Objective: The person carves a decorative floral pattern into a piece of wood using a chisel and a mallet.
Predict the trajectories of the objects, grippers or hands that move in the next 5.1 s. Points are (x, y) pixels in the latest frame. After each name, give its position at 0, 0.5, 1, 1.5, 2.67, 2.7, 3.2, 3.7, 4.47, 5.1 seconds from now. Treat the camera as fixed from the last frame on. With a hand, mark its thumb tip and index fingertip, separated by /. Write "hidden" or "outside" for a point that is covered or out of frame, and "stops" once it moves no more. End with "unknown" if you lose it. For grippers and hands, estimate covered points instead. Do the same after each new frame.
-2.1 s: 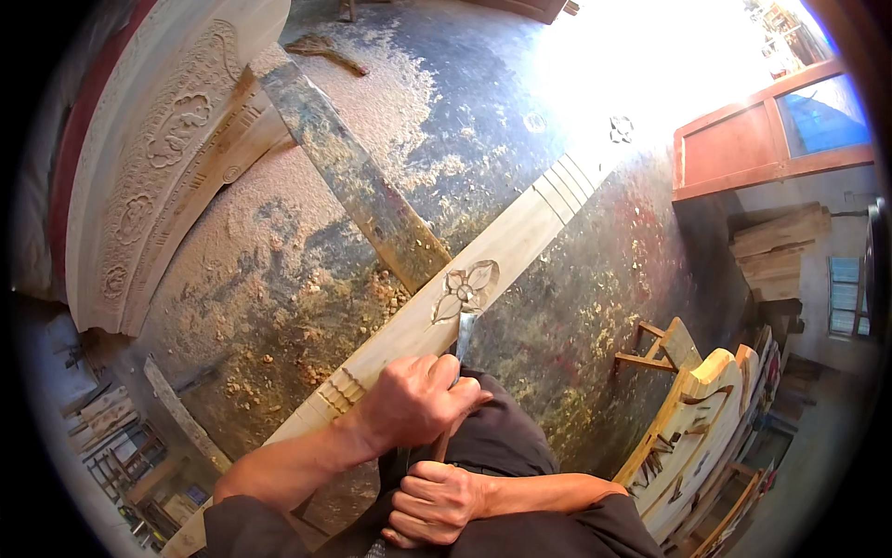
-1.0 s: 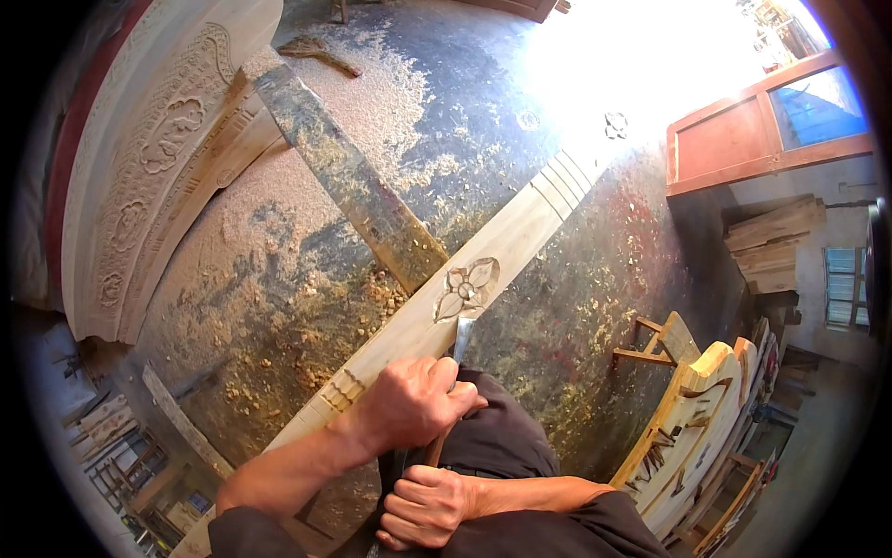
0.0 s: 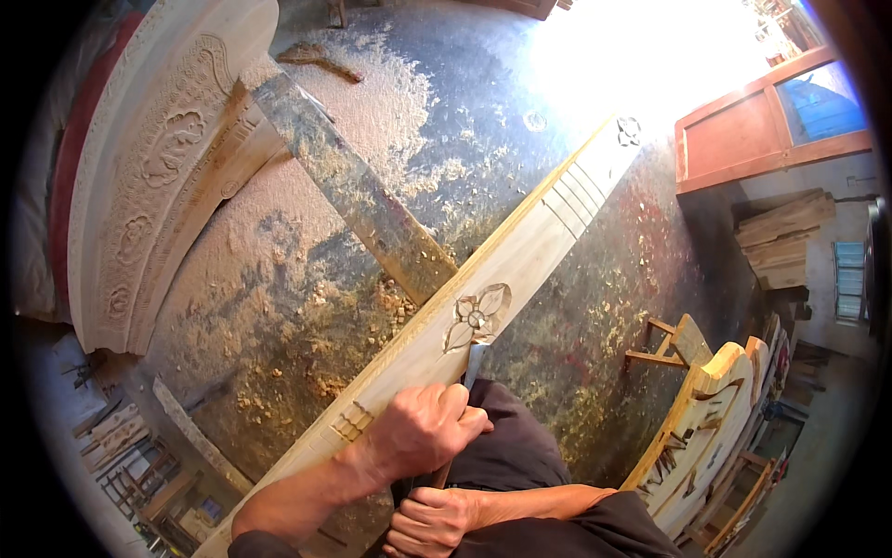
wooden-handled steel chisel: (457, 423) (458, 415) (470, 411) (494, 417) (489, 411) (488, 412) (481, 406) (499, 408) (497, 407) (511, 400)
left hand: (483, 424)/(454, 426) (481, 419)/(458, 419) (509, 415)/(468, 413) (511, 416)/(490, 414) (501, 415)/(483, 417) (501, 416)/(483, 417) (512, 413)/(492, 409) (511, 417)/(504, 406) (509, 414)/(503, 403) (489, 401)/(514, 384)
right hand: (383, 537)/(415, 531) (390, 531)/(422, 524) (435, 534)/(456, 523) (473, 531)/(503, 520) (478, 522)/(493, 516) (478, 523)/(494, 517) (489, 513)/(502, 507) (499, 510)/(522, 500) (498, 505)/(523, 500) (539, 482)/(542, 474)

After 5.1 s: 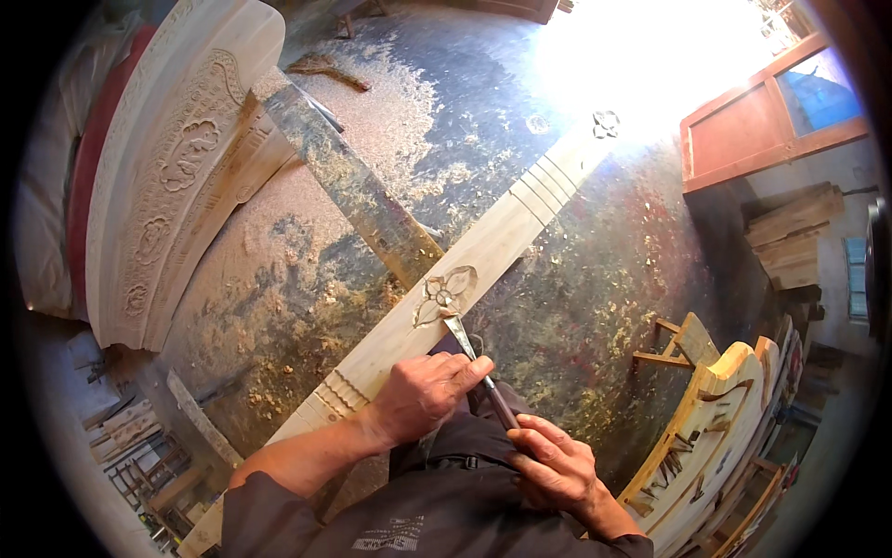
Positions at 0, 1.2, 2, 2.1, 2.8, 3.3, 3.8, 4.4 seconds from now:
wooden-handled steel chisel: (484, 379) (531, 381) (463, 393) (460, 396) (435, 394) stops
left hand: (465, 381)/(485, 363) (453, 334)/(447, 300) (476, 390)/(472, 376) (474, 395)/(466, 380) (466, 397)/(436, 389) stops
right hand: (512, 464)/(512, 455) (523, 471)/(536, 453) (459, 493)/(478, 484) (440, 501)/(461, 488) (372, 496)/(403, 491) (382, 495)/(403, 489) (385, 499)/(410, 493) (383, 501)/(412, 491)

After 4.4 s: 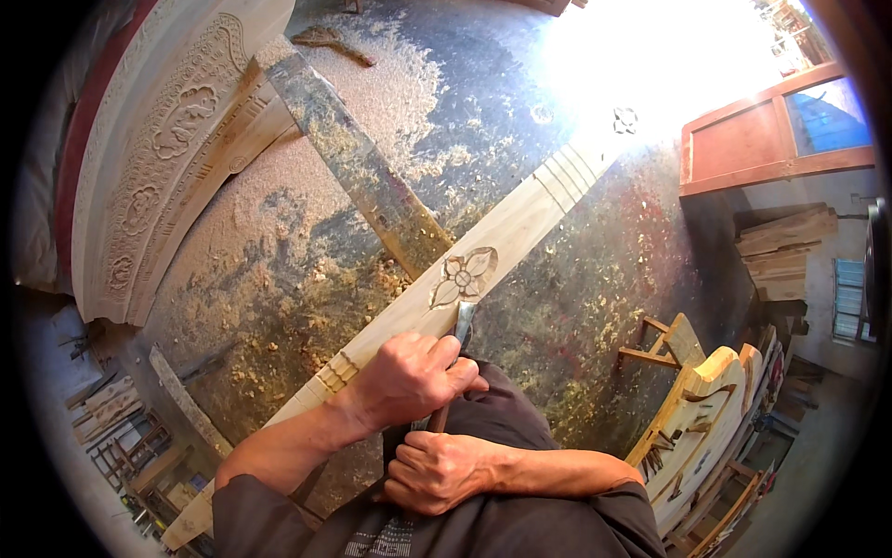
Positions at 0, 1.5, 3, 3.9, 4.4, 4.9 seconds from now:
wooden-handled steel chisel: (449, 379) (454, 379) (448, 399) (436, 393) (468, 389) (468, 398)
left hand: (477, 384)/(445, 377) (484, 376)/(450, 374) (481, 394)/(445, 383) (472, 392)/(433, 385) (474, 378)/(456, 366) (450, 380)/(469, 367)
right hand: (385, 493)/(416, 482) (410, 484)/(428, 477) (414, 516)/(444, 501) (393, 509)/(422, 498) (478, 486)/(492, 462) (485, 479)/(499, 447)

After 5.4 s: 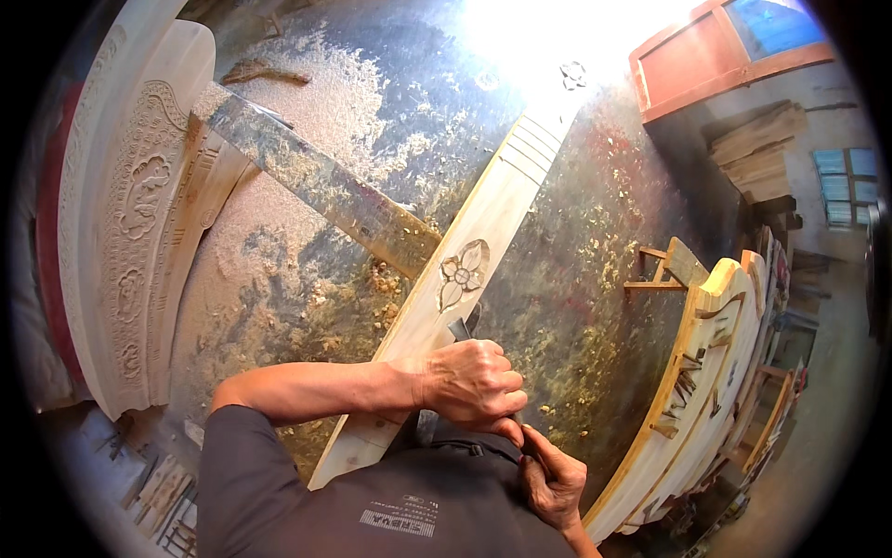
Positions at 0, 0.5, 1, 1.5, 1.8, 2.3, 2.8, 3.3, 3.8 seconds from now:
left hand: (513, 441)/(490, 399) (518, 427)/(483, 393) (520, 425)/(488, 394) (526, 407)/(489, 387) (528, 407)/(494, 384) (530, 418)/(491, 390) (528, 420)/(490, 390) (533, 414)/(490, 390) (523, 426)/(492, 396)
right hand: (528, 455)/(526, 425) (520, 450)/(515, 416) (521, 452)/(515, 421) (572, 501)/(563, 430) (532, 462)/(552, 421) (519, 451)/(523, 419) stops

